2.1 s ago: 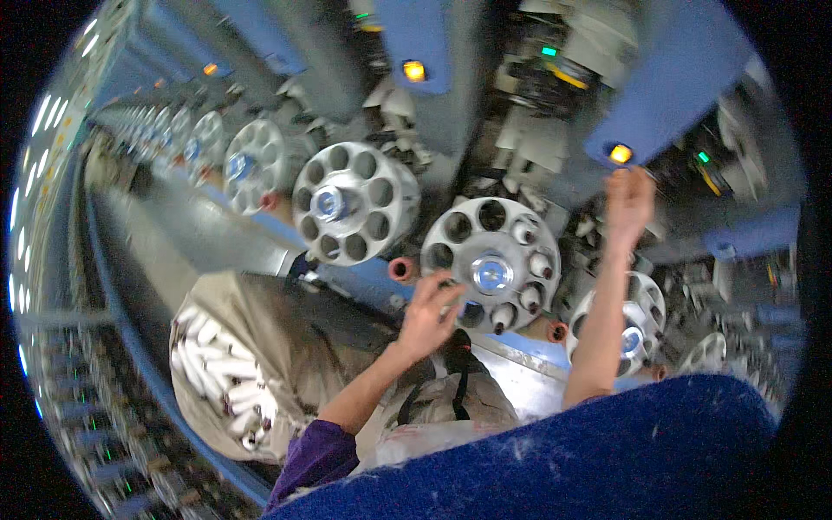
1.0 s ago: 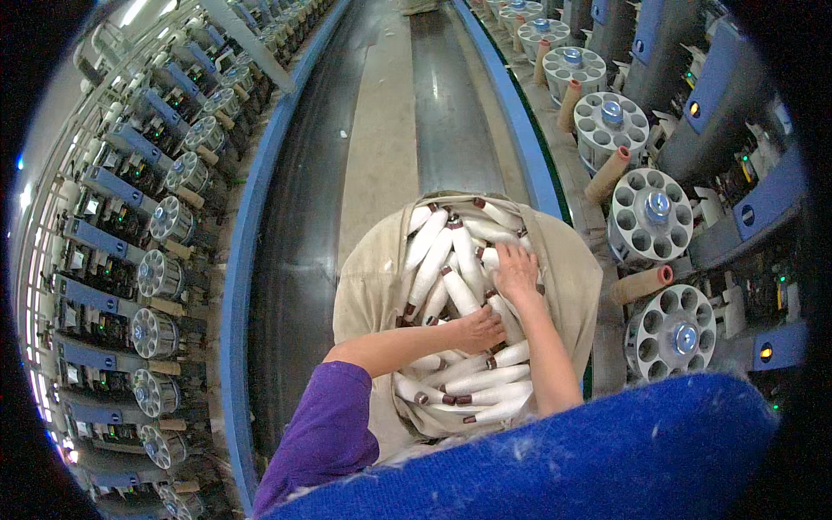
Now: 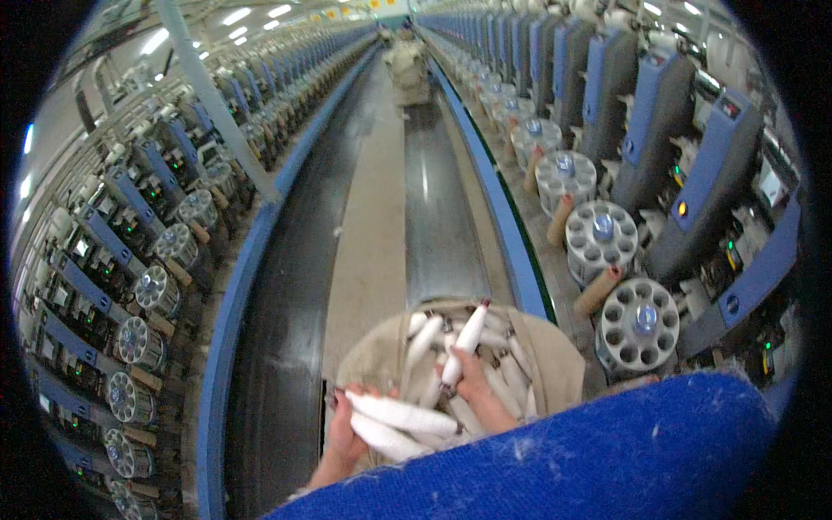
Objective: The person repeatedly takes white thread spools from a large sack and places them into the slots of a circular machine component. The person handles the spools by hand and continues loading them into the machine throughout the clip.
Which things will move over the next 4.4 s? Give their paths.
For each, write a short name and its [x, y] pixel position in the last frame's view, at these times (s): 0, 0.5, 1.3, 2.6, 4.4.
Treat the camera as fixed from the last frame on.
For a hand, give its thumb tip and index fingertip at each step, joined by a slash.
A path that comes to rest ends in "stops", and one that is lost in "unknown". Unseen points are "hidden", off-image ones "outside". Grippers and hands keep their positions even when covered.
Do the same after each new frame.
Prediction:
white thread spool: [464, 344] [547, 399] [682, 451] [692, 438] [692, 438]
bunch of white thread spools: [397, 424] [461, 417] [637, 467] [657, 458] [654, 463]
left hand: [340, 396]/[366, 394] [448, 374]/[458, 383] [665, 438]/[675, 439] [684, 442]/[685, 441] [685, 446]/[699, 434]
right hand: [456, 348]/[454, 345] [557, 425]/[526, 420] [671, 460]/[689, 442] [698, 473]/[694, 473] [684, 485]/[683, 483]

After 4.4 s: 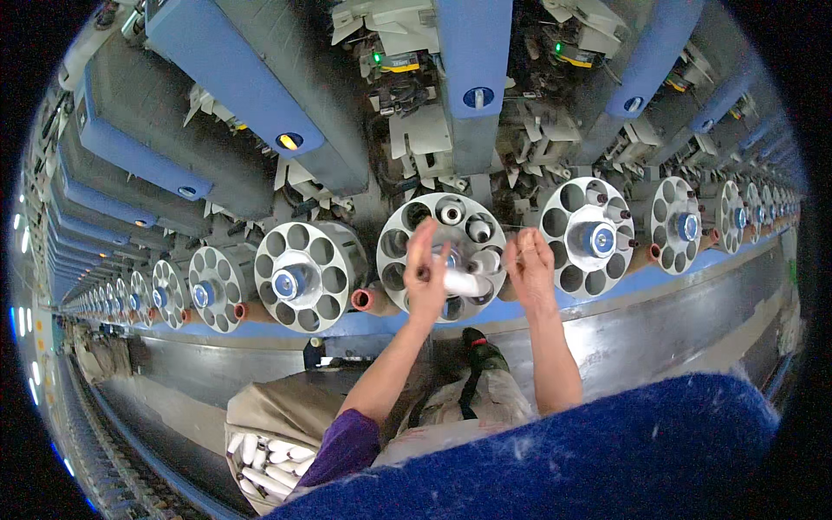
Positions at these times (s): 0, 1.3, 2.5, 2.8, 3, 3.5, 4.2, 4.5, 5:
bunch of white thread spools: [460, 281] [483, 264] hidden hidden hidden hidden hidden hidden hidden
white thread spool: hidden hidden hidden hidden hidden [267, 428] [230, 402] [237, 393] [309, 337]
bunch of white thread spools: hidden hidden hidden hidden hidden [271, 457] [233, 421] [214, 458] [238, 467]
left hand: [441, 253]/[431, 228] [421, 327]/[411, 310] [364, 444]/[350, 438] [278, 484]/[269, 478] [281, 478]/[274, 466] [297, 471]/[299, 465] [209, 413]/[209, 408] [195, 465]/[195, 454] [199, 453]/[206, 449]
right hand: [512, 241]/[507, 244] [502, 145]/[505, 135] [452, 269]/[437, 248] [320, 468]/[311, 462] [294, 461]/[282, 449] [270, 455]/[270, 429] [218, 391]/[220, 418] [223, 401]/[235, 409] [289, 348]/[293, 347]

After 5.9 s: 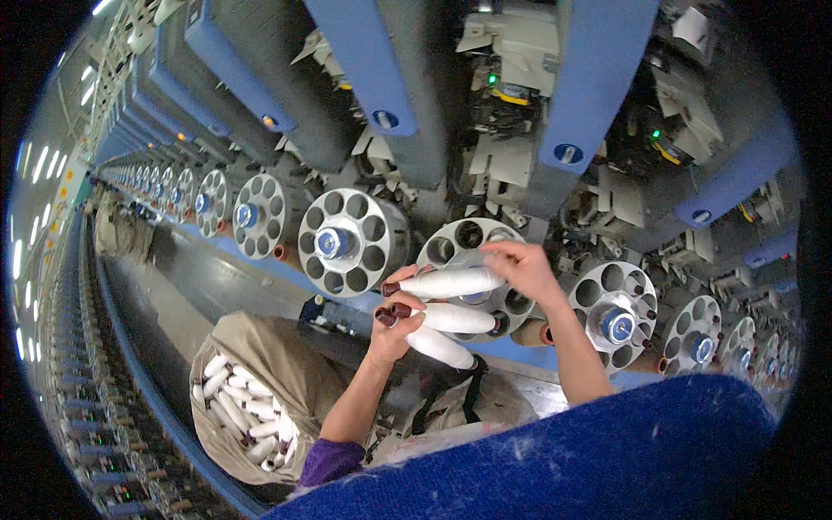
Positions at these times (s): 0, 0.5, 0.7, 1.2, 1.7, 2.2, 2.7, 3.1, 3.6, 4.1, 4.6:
bunch of white thread spools: [442, 316] [466, 304] [469, 301] [480, 293] [476, 309] [451, 308] [467, 329] [486, 318] [510, 305] hidden hidden
left hand: [419, 318]/[417, 311] [441, 276]/[442, 258] [449, 274]/[449, 258] [468, 270]/[467, 259] [473, 290]/[471, 282] [392, 260]/[413, 289] [448, 308]/[456, 323] [495, 329]/[497, 314] [429, 353]/[429, 336] [270, 432]/[267, 427] [265, 472]/[264, 463]
right hand: [489, 265]/[485, 252] [507, 297]/[516, 268] [521, 283]/[522, 279] [568, 266]/[561, 277] [508, 296]/[507, 297] [477, 328]/[485, 308] [493, 321]/[493, 325] [526, 306]/[523, 312] [578, 178]/[586, 174] [562, 208]/[568, 187] [298, 397]/[291, 397]

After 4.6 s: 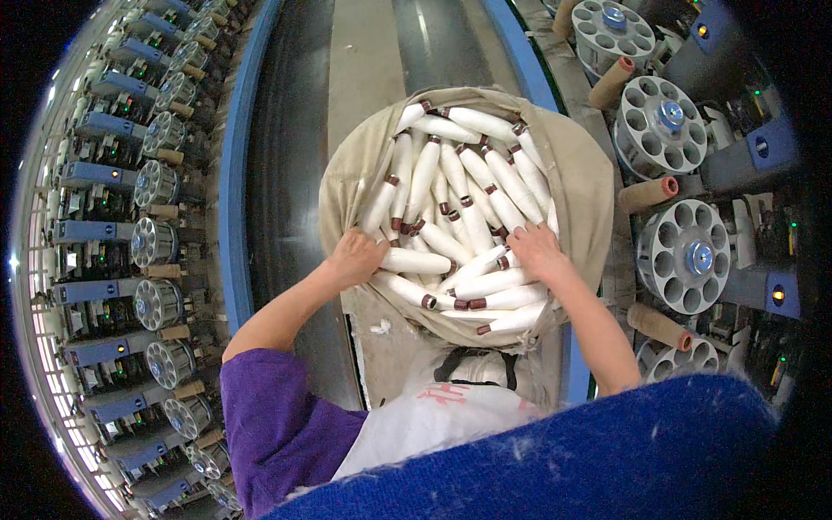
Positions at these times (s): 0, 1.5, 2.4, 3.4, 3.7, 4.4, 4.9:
bunch of white thread spools: [410, 261] [360, 294] [604, 361] [633, 334] [632, 367] [656, 370] [702, 355]
white thread spool: hidden [421, 250] [671, 331] [658, 328] [643, 355] [655, 375] [715, 346]
left hand: [368, 262]/[377, 250] [309, 296]/[326, 283] [631, 310]/[641, 292] [645, 316]/[664, 303] [648, 345]/[666, 342] [672, 347]/[677, 349] [702, 343]/[701, 339]
right hand: [521, 254]/[512, 242] [435, 281]/[429, 257] [655, 332]/[667, 310] [581, 447]/[589, 448] [603, 414]/[596, 409] [641, 404]/[651, 391] [723, 379]/[719, 366]

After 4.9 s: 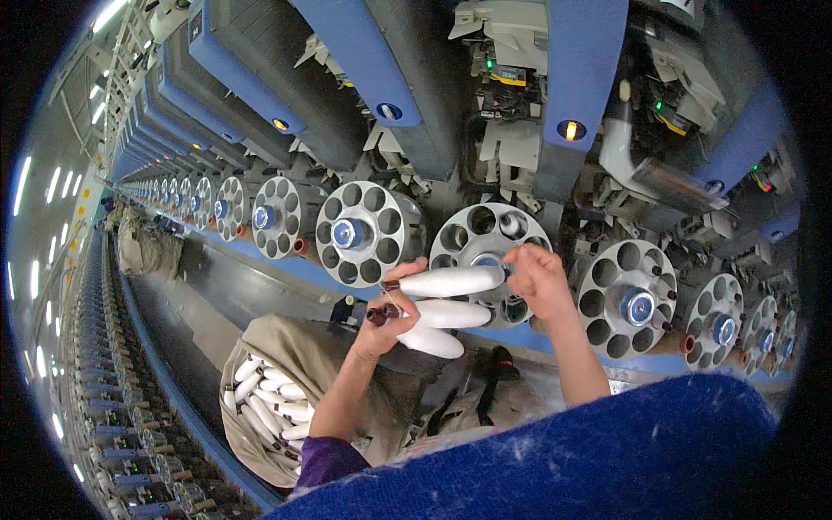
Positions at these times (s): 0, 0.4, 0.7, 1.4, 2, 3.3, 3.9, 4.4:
bunch of white thread spools: [439, 312] [485, 288] [487, 277] [480, 291] [485, 303] hidden hidden hidden
white thread spool: hidden hidden hidden hidden hidden [320, 427] [331, 440] [336, 405]
left hand: [413, 318]/[409, 319] [485, 303]/[480, 304] [466, 251]/[469, 243] [460, 237]/[468, 250] [481, 278]/[482, 286] [295, 443]/[288, 436] [353, 424]/[356, 409] [328, 433]/[316, 417]
right hand: [524, 249]/[505, 254] [506, 256]/[505, 252] [556, 228]/[548, 232] [525, 273]/[538, 264] [517, 290]/[516, 297] [514, 202]/[507, 181] [350, 430]/[342, 422] [341, 378]/[330, 392]

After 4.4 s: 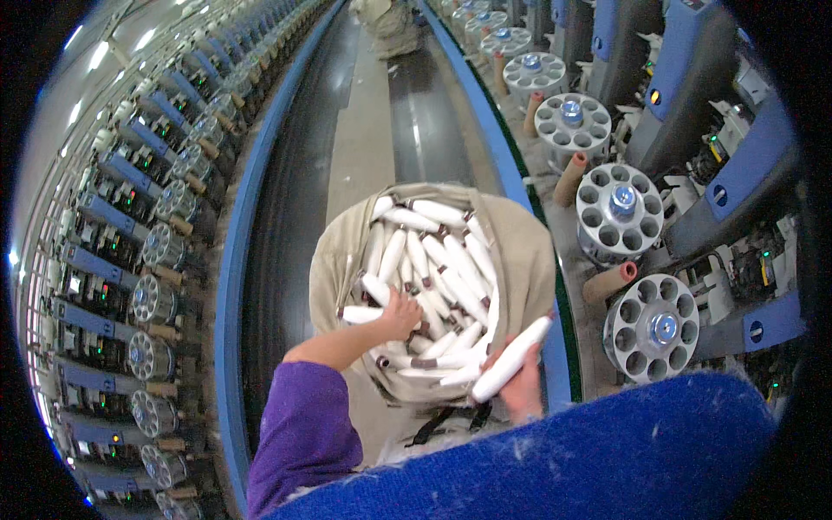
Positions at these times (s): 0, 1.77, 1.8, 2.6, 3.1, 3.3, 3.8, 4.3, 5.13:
white thread spool: [512, 359] [683, 414] stops
bunch of white thread spools: [370, 302] [650, 446] [653, 442] [661, 434] [660, 433] [662, 433] [651, 435] [655, 424] [646, 447]
left hand: [407, 332]/[415, 310] [654, 440]/[670, 426] [659, 436]/[673, 422] [666, 435]/[670, 432] [672, 431]/[676, 429] [675, 424]/[683, 421] [672, 427]/[675, 423] [684, 396]/[692, 392] [660, 453]/[675, 432]
right hand: [542, 347]/[510, 339] [694, 429]/[693, 427] [699, 424]/[696, 421] [689, 431]/[681, 432] [674, 430]/[675, 428] [696, 438]/[694, 439] [654, 446]/[659, 440] [669, 438]/[666, 435] [675, 454]/[672, 457]

